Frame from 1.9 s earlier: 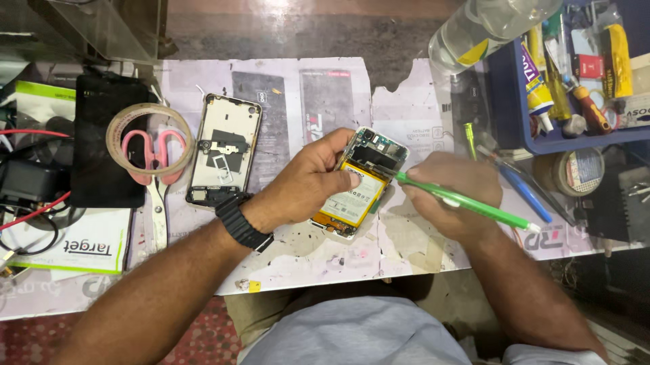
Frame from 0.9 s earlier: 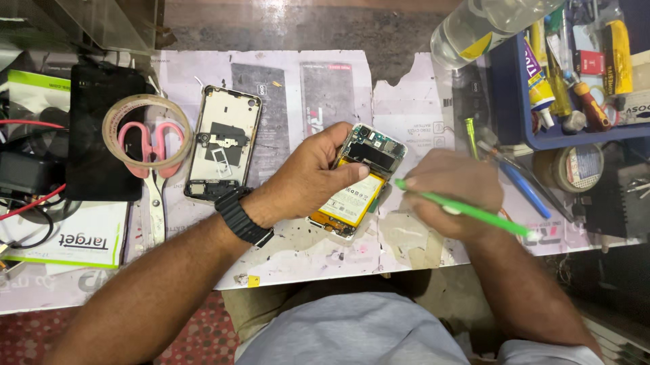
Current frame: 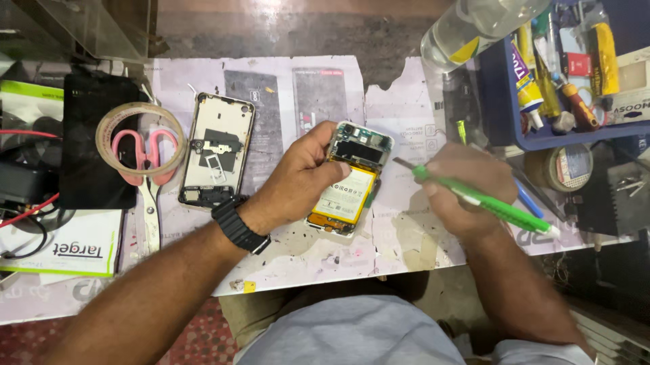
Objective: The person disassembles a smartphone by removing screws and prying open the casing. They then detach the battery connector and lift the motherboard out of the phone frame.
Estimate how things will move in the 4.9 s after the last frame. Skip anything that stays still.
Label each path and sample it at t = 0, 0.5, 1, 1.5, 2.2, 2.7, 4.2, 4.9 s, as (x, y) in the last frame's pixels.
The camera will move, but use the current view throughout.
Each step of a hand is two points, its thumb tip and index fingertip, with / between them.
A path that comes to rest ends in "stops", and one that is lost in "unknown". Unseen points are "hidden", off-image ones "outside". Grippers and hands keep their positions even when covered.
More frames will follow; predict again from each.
opened white smartphone with yellow battery: (348, 180) (357, 173) (356, 172) (355, 170) (357, 171) (356, 168) (356, 172) (354, 173)
green utility knife: (477, 198) (477, 195) (511, 187) (484, 165) (458, 166) (478, 132) (452, 107) (475, 99)
left hand: (347, 170)/(359, 144) (348, 165)/(358, 137) (348, 165)/(360, 139) (347, 165)/(358, 140) (352, 165)/(360, 139) (351, 163)/(359, 136) (351, 166)/(348, 109) (350, 167)/(351, 119)
right hand: (429, 180)/(432, 164) (408, 172)/(418, 161) (424, 161)/(432, 142) (415, 152)/(422, 136) (404, 153)/(411, 137) (420, 137)/(420, 125) (437, 124)/(426, 115) (449, 115)/(439, 111)

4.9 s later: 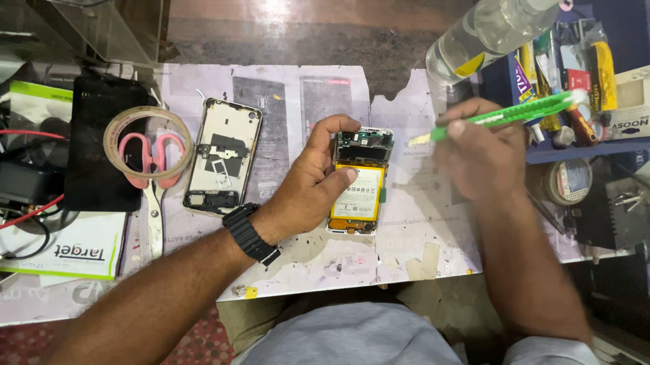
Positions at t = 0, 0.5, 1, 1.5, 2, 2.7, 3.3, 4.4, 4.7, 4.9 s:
opened white smartphone with yellow battery: (360, 181) (360, 183) (361, 185) (368, 187) (375, 194) (384, 208) (384, 210) (376, 161) (368, 176) (367, 178)
green utility knife: (498, 117) (397, 116) stops
green and black phone motherboard: (364, 148) (366, 149) (369, 153) (375, 160) (379, 184) (383, 222) (383, 224) (386, 150) stops
left hand: (355, 175)/(358, 127) (357, 177)/(365, 131) (358, 177)/(369, 133) (356, 191)/(369, 130) (358, 203)/(367, 151) (351, 206)/(370, 180) (368, 212)/(371, 180) (360, 177)/(361, 136) (363, 181)/(368, 139) (363, 180)/(370, 140)
right hand: (456, 127)/(446, 122) (413, 137)/(426, 124) (390, 164)/(394, 138) (399, 177)/(404, 150) (400, 201)/(406, 175) (399, 206)/(417, 210) (393, 205)/(417, 213) (404, 165)/(420, 151) (404, 165)/(413, 152) (402, 161)/(412, 152)

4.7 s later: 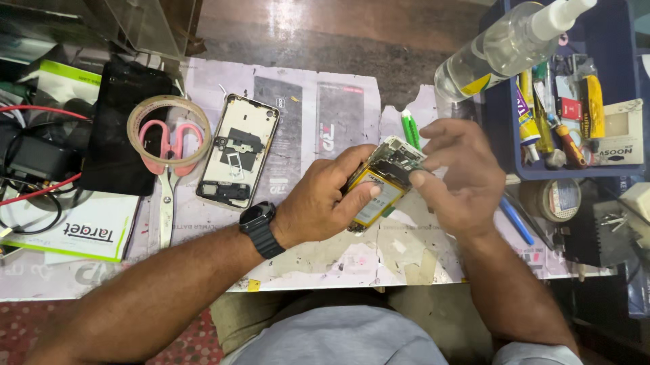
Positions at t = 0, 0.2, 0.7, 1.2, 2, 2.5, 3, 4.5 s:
left hand: (376, 189)/(382, 150) (375, 189)/(383, 151) (378, 186)/(386, 157) (379, 186)/(389, 155) (377, 187)/(377, 140) (374, 186)/(392, 169) stops

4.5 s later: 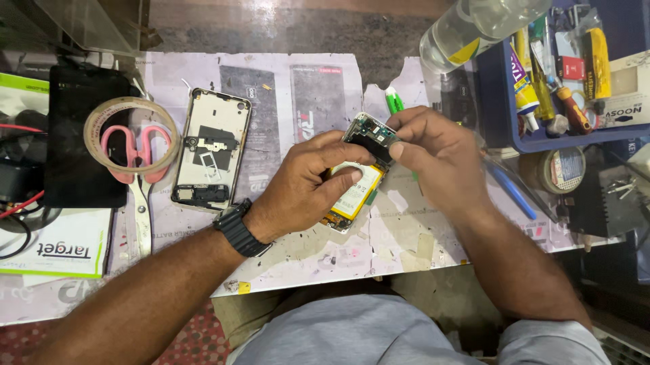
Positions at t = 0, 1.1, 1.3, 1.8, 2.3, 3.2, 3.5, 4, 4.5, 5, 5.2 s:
opened white smartphone with yellow battery: (359, 174) (356, 175) (356, 175) (356, 175) (361, 169) (364, 168) (365, 170) (358, 183) (361, 182) (358, 186) (357, 188)
green and black phone motherboard: (372, 138) (374, 141) (374, 141) (374, 142) (377, 149) (379, 150) (378, 149) (375, 149) (379, 152) stops
left hand: (355, 176)/(370, 159) (355, 175)/(340, 132) (354, 174)/(340, 130) (354, 173)/(340, 130) (352, 182)/(339, 128) (352, 185)/(342, 129) (355, 183)/(345, 126) (356, 183)/(353, 128) (358, 184)/(355, 129) stops
right hand: (397, 151)/(395, 143) (401, 153)/(400, 146) (402, 153)/(401, 143) (404, 153)/(399, 144) (406, 167)/(401, 153) (404, 173)/(404, 163) (406, 170)/(404, 161) (401, 170)/(400, 149) (399, 162)/(404, 157) (400, 161)/(403, 160) (400, 167)/(405, 161)

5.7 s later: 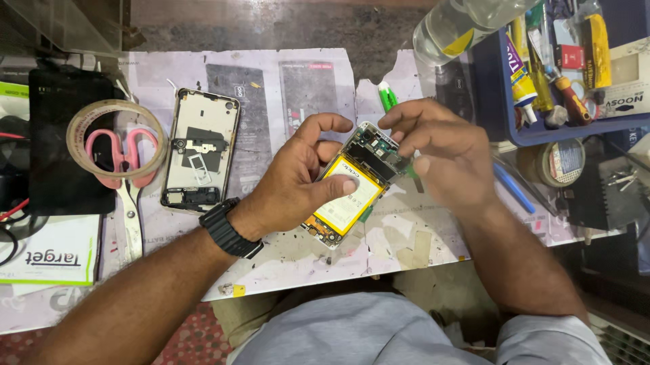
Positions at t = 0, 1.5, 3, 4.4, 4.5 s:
opened white smartphone with yellow battery: (354, 187) (362, 173) (350, 162) (370, 177) (370, 177)
green and black phone motherboard: (378, 152) (372, 152) (362, 130) (392, 193) (393, 192)
left hand: (356, 186)/(353, 129) (355, 180)/(354, 135) (346, 174)/(361, 137) (342, 183)/(381, 147) (345, 185)/(377, 147)
right hand: (416, 166)/(399, 156) (384, 184)/(399, 142) (383, 153)/(391, 115) (380, 178)/(411, 172) (383, 179)/(414, 173)

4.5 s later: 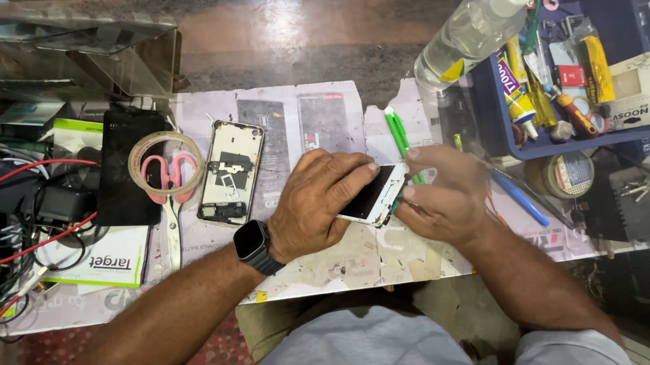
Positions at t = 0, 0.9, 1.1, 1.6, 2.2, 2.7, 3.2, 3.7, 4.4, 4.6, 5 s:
opened white smartphone with yellow battery: (372, 193) (371, 193) (370, 193) (364, 190) (365, 191) (359, 196) (362, 185) (355, 183) (357, 176) stops
green and black phone motherboard: (393, 206) (392, 205) (392, 203) (383, 209) (380, 210) (385, 212) (380, 199) (373, 200) (374, 188) stops
left hand: (351, 201)/(374, 166) (353, 202)/(369, 167) (349, 199)/(365, 167) (349, 200)/(363, 166) (342, 203)/(365, 170) (353, 201)/(360, 167) (348, 196)/(357, 159) stops
right hand: (386, 195)/(411, 189) (386, 196)/(413, 187) (387, 191)/(413, 188) (393, 194)/(410, 195) (388, 197)/(408, 199) (394, 199)/(405, 202) (391, 196)/(403, 192) (384, 200)/(396, 197) (392, 182)/(400, 183) (390, 185)/(402, 186) (388, 190)/(398, 191)

